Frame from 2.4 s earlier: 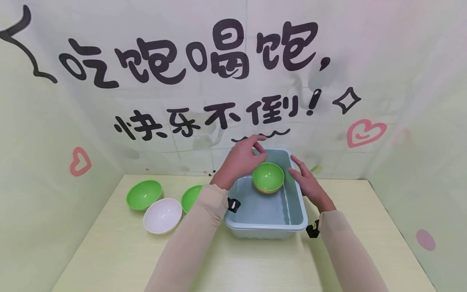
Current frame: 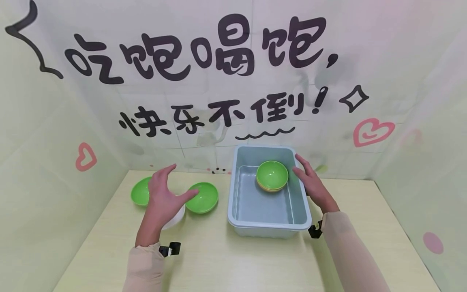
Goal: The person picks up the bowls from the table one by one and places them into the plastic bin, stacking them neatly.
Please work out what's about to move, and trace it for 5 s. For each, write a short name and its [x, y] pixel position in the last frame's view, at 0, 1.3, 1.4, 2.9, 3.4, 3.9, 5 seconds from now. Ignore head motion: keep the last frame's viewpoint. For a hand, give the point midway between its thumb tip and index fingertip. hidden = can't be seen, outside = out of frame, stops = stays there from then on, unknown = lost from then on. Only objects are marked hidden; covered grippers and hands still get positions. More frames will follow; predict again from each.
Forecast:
white plastic bowl: [171, 215] [168, 210] [168, 210] [167, 211] [166, 213] [165, 211] [169, 188]
left hand: [180, 177] [165, 206] [164, 208] [159, 215] [157, 215] [154, 214] [161, 189]

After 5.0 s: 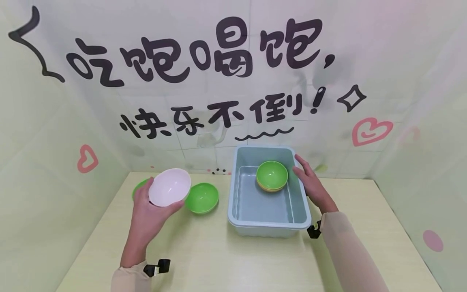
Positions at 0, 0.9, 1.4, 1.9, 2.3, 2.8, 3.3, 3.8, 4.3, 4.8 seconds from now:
white plastic bowl: [169, 188] [186, 176] [194, 178] [198, 177] [207, 173] [226, 164] [233, 156] [242, 149] [248, 142] [257, 141]
left hand: [161, 189] [177, 176] [184, 178] [189, 177] [198, 173] [216, 164] [223, 155] [232, 147] [238, 142] [247, 141]

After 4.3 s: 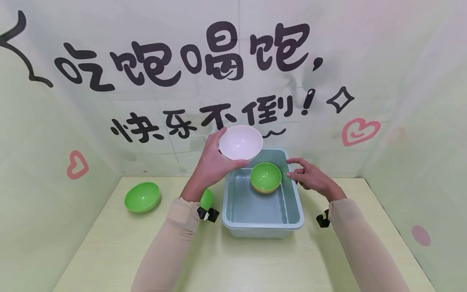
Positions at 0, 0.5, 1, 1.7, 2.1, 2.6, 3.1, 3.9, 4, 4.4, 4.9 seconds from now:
white plastic bowl: [241, 144] [249, 143] [256, 143] [260, 146] [264, 149] [266, 156] [266, 162] [265, 168] [265, 169] stops
left hand: [230, 144] [239, 143] [245, 142] [250, 145] [254, 147] [255, 155] [257, 160] [256, 170] [256, 171] stops

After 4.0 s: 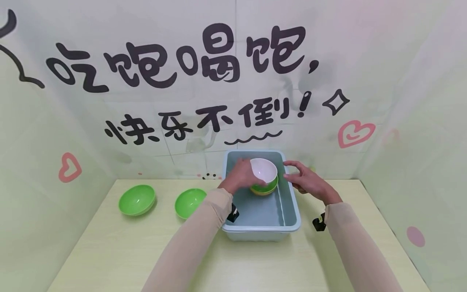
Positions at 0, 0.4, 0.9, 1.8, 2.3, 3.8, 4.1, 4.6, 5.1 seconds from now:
left hand: [253, 173] [255, 174] [255, 176] [254, 179] [252, 178] [258, 154] [254, 148] [244, 147] [218, 153]

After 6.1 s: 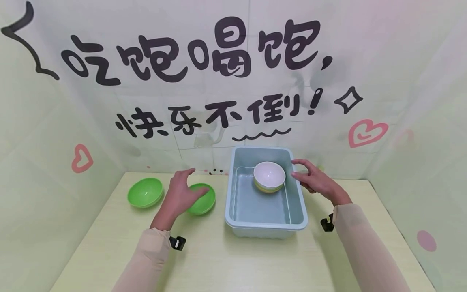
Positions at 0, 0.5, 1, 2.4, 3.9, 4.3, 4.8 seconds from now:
green plastic bowl: [199, 200] [199, 200] [200, 198] [199, 198] [196, 168] [200, 161] [208, 153]
left hand: [194, 178] [191, 189] [192, 195] [190, 197] [186, 165] [190, 158] [197, 150]

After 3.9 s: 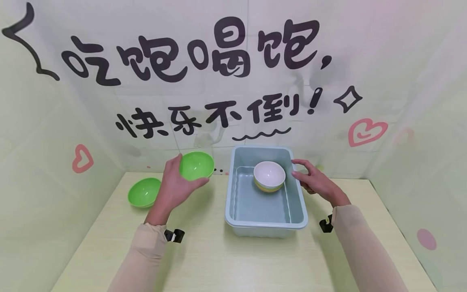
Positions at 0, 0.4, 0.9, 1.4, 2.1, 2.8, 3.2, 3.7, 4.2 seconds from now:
green plastic bowl: [196, 167] [200, 161] [207, 153] [214, 144] [229, 136] [243, 133] [252, 134] [263, 136] [267, 139]
left hand: [187, 165] [190, 158] [197, 150] [204, 142] [220, 134] [233, 131] [243, 132] [253, 134] [257, 136]

